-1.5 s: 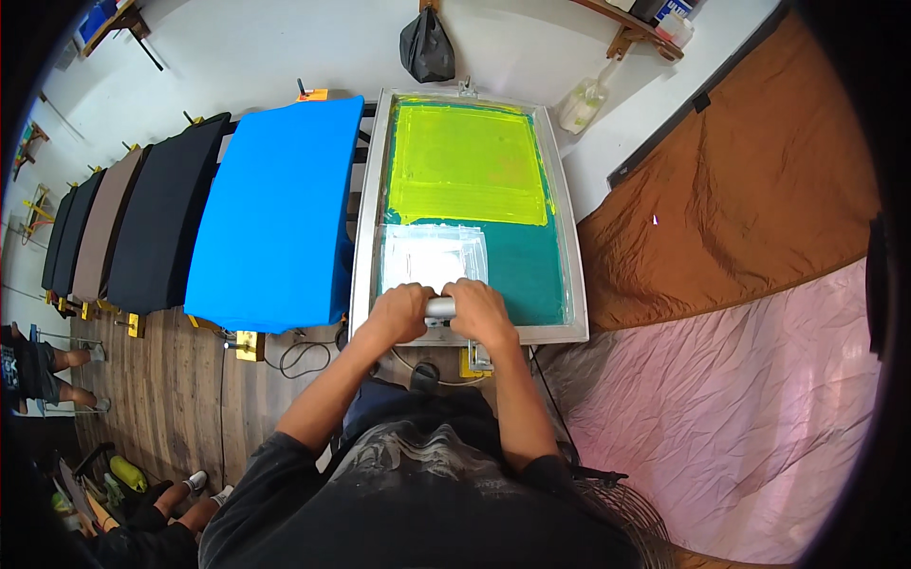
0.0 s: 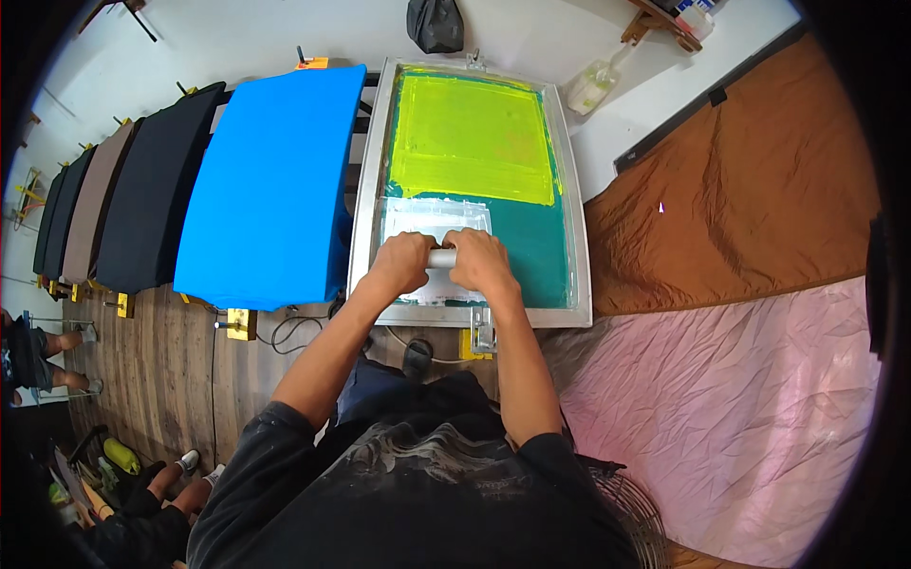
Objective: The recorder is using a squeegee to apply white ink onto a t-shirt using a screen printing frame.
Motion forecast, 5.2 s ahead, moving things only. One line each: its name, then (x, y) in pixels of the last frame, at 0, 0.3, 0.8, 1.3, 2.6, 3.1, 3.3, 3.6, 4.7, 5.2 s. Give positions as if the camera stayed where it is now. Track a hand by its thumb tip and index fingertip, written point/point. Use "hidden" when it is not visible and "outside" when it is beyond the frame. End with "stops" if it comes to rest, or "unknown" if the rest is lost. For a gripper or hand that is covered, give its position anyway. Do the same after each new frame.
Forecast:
aluminum-handled squeegee: (441, 259) (443, 293) (443, 299) (444, 298) (447, 295) (440, 295) (445, 297) (428, 239) (436, 283) (464, 231)
left hand: (413, 266)/(430, 254) (418, 299)/(433, 284) (417, 308)/(433, 290) (417, 308)/(432, 287) (420, 306)/(434, 286) (420, 299)/(433, 285) (423, 300)/(432, 287) (408, 247)/(416, 241) (409, 295)/(417, 286) (440, 243)/(447, 231)
right hand: (462, 265)/(449, 247) (465, 302)/(452, 281) (487, 350)/(481, 359) (489, 348)/(475, 357) (493, 350)/(480, 368) (451, 317)/(455, 281) (463, 302)/(456, 281) (451, 250)/(441, 239) (459, 289)/(448, 280) (485, 239)/(473, 227)

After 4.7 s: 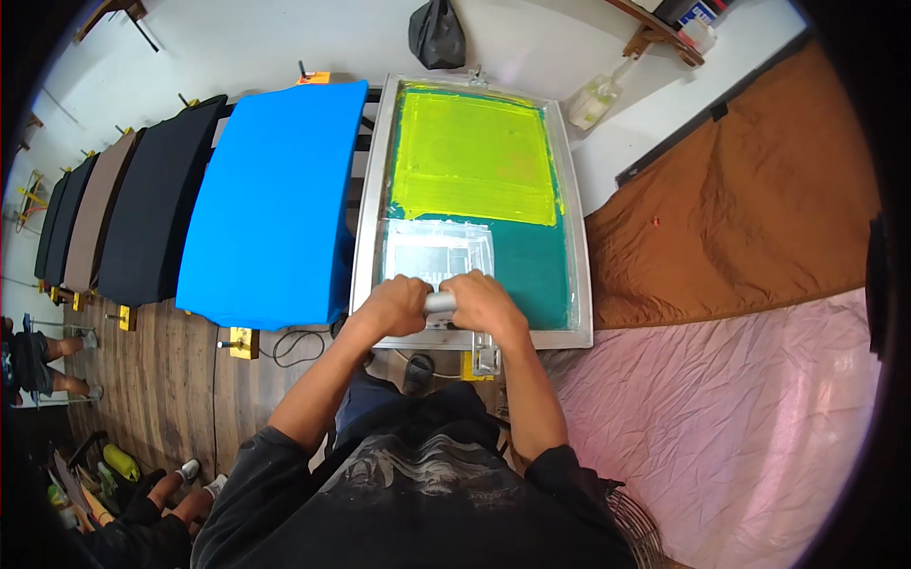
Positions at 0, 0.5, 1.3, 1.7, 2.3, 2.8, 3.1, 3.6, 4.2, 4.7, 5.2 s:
aluminum-handled squeegee: (440, 303) (468, 250) (458, 244) (462, 288) (451, 293) (427, 307) (446, 260) (444, 317) (445, 308) (447, 243) (446, 298)
left hand: (412, 314)/(421, 305) (443, 262)/(451, 250) (427, 249)/(433, 240) (450, 283)/(447, 270) (432, 293)/(449, 275) (404, 310)/(421, 292) (421, 260)/(433, 249) (419, 318)/(431, 303) (417, 314)/(429, 300) (420, 245)/(435, 236) (421, 303)/(431, 291)
right hand: (462, 309)/(451, 300) (488, 259)/(476, 246) (468, 262)/(454, 240) (471, 298)/(460, 265) (470, 293)/(463, 278) (441, 309)/(435, 297) (467, 264)/(451, 250) (468, 323)/(452, 303) (464, 317)/(452, 296) (468, 247)/(456, 239) (465, 303)/(456, 289)

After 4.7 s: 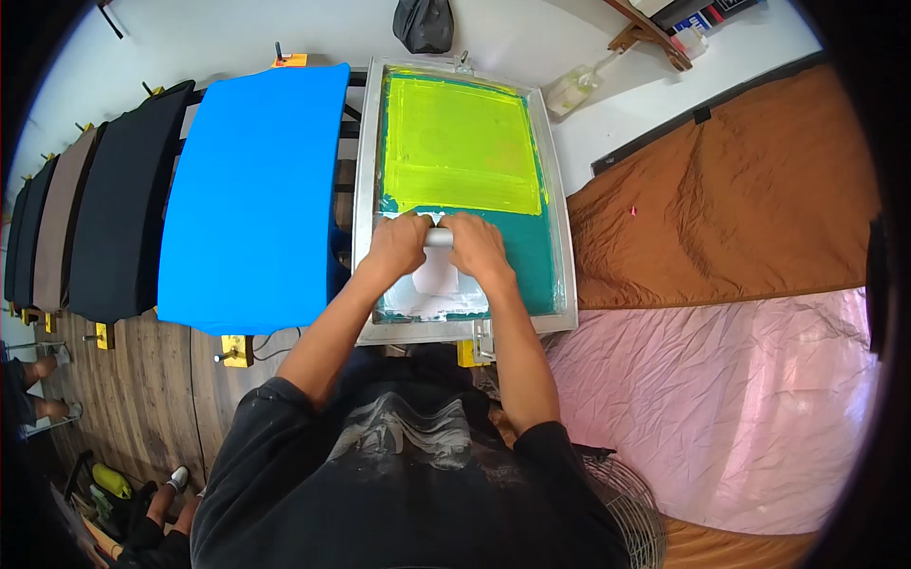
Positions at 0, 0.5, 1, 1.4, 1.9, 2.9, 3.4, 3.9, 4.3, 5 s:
aluminum-handled squeegee: (438, 238) (439, 291) (437, 256) (439, 320) (445, 286) (446, 305) (443, 316) (445, 267) (449, 308) (449, 306)
left hand: (412, 240)/(425, 231) (415, 298)/(424, 285) (414, 264)/(425, 254) (411, 328)/(428, 303) (418, 298)/(431, 278) (417, 313)/(432, 292) (416, 321)/(430, 297) (417, 274)/(429, 259) (420, 323)/(428, 305) (422, 317)/(430, 301)
right hand: (459, 241)/(446, 233) (459, 295)/(449, 282) (460, 262)/(450, 254) (461, 327)/(445, 302) (467, 293)/(452, 273) (467, 307)/(451, 291) (466, 321)/(446, 298) (465, 271)/(448, 252) (468, 309)/(452, 293) (467, 312)/(451, 291)

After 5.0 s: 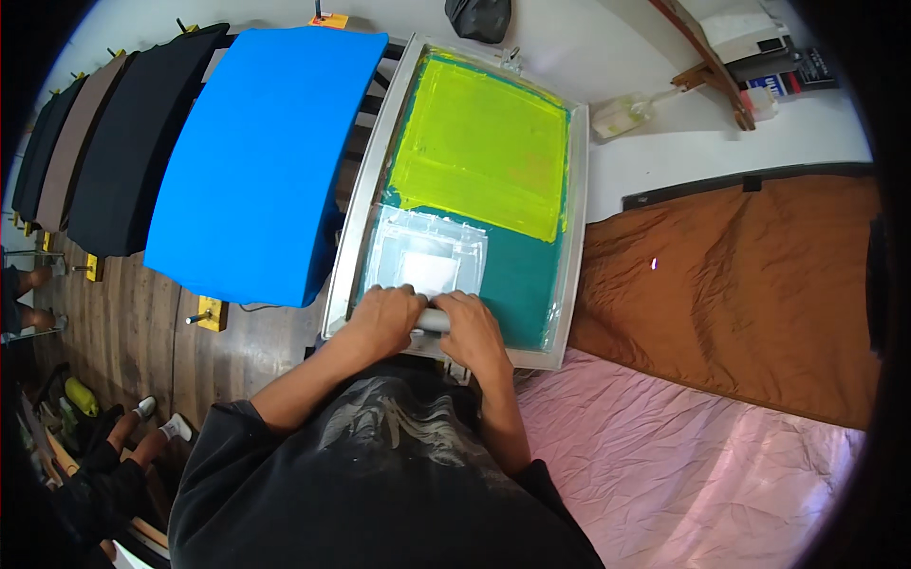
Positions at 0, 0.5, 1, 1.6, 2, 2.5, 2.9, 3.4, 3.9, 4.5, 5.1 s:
aluminum-handled squeegee: (433, 319) (433, 311) (441, 267) (441, 280) (438, 271) (446, 279) (436, 314) (440, 257) (433, 318) (431, 324) (442, 276)
left hand: (401, 324)/(414, 308) (404, 315)/(424, 290) (411, 274)/(422, 260) (408, 285)/(423, 274) (409, 272)/(424, 261) (414, 287)/(420, 277) (407, 312)/(421, 294) (411, 263)/(420, 251) (400, 327)/(408, 312) (403, 327)/(421, 307) (412, 277)/(422, 266)
right hand: (450, 330)/(438, 304) (449, 322)/(441, 291) (458, 280)/(448, 256) (456, 295)/(443, 271) (451, 284)/(443, 260) (460, 293)/(449, 276) (453, 325)/(441, 296) (456, 268)/(446, 246) (451, 330)/(438, 309) (449, 336)/(436, 308) (458, 286)/(446, 261)

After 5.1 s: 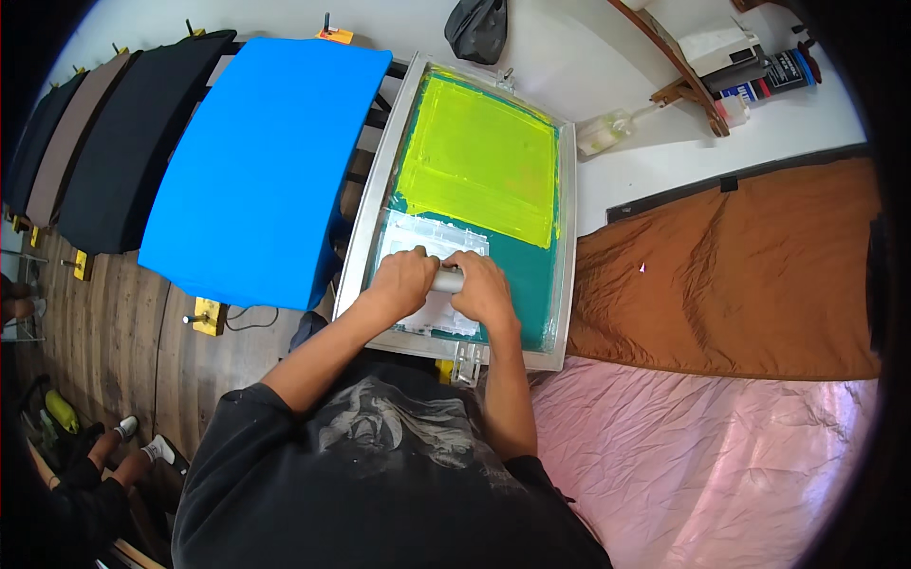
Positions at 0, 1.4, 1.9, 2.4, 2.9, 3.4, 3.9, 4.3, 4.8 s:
aluminum-handled squeegee: (447, 280) (451, 288) (438, 329) (435, 268) (437, 305) (440, 323) (446, 268) (442, 320) (438, 318)
left hand: (418, 281)/(427, 271) (415, 293)/(429, 279) (407, 333)/(428, 314) (408, 271)/(427, 257) (407, 308)/(425, 294) (409, 328)/(426, 310) (415, 271)/(428, 260) (408, 329)/(420, 314) (404, 324)/(427, 298)
right hand: (463, 290)/(450, 265) (466, 299)/(453, 275) (456, 344)/(445, 315) (457, 280)/(446, 258) (459, 317)/(446, 296) (457, 335)/(445, 311) (460, 276)/(451, 258) (458, 331)/(446, 314) (455, 329)/(443, 304)

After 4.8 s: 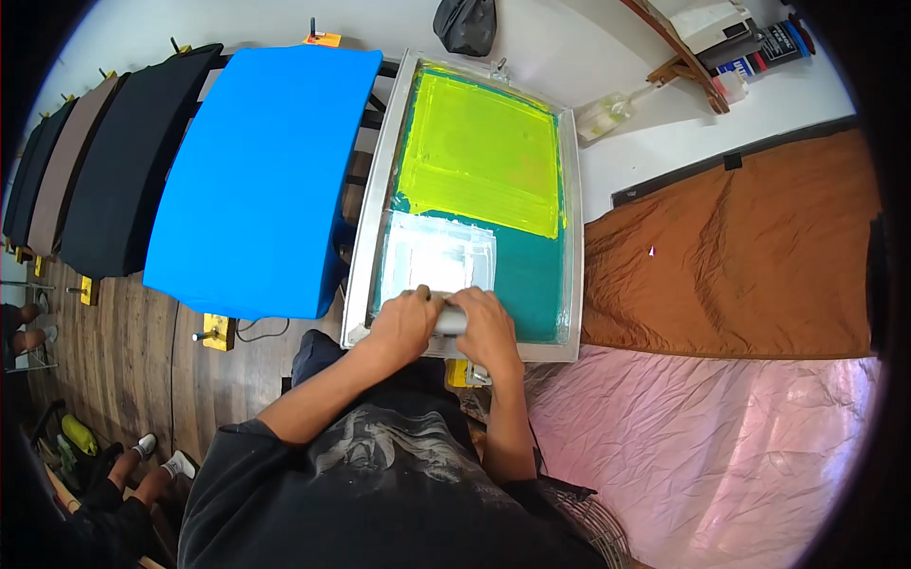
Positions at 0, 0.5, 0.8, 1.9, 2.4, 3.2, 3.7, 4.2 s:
aluminum-handled squeegee: (450, 319) (454, 271) (452, 329) (456, 290) (463, 275) (459, 309) (465, 300) (452, 304)
left hand: (415, 327)/(437, 299) (420, 272)/(439, 260) (418, 336)/(431, 318) (427, 301)/(433, 287) (433, 283)/(442, 268) (425, 320)/(432, 305) (445, 293)/(446, 278) (429, 305)/(456, 283)
right hand: (467, 328)/(453, 304) (473, 281)/(461, 258) (467, 340)/(454, 314) (473, 303)/(462, 284) (478, 284)/(465, 265) (474, 321)/(461, 298) (468, 314)/(460, 279) (475, 323)/(467, 290)

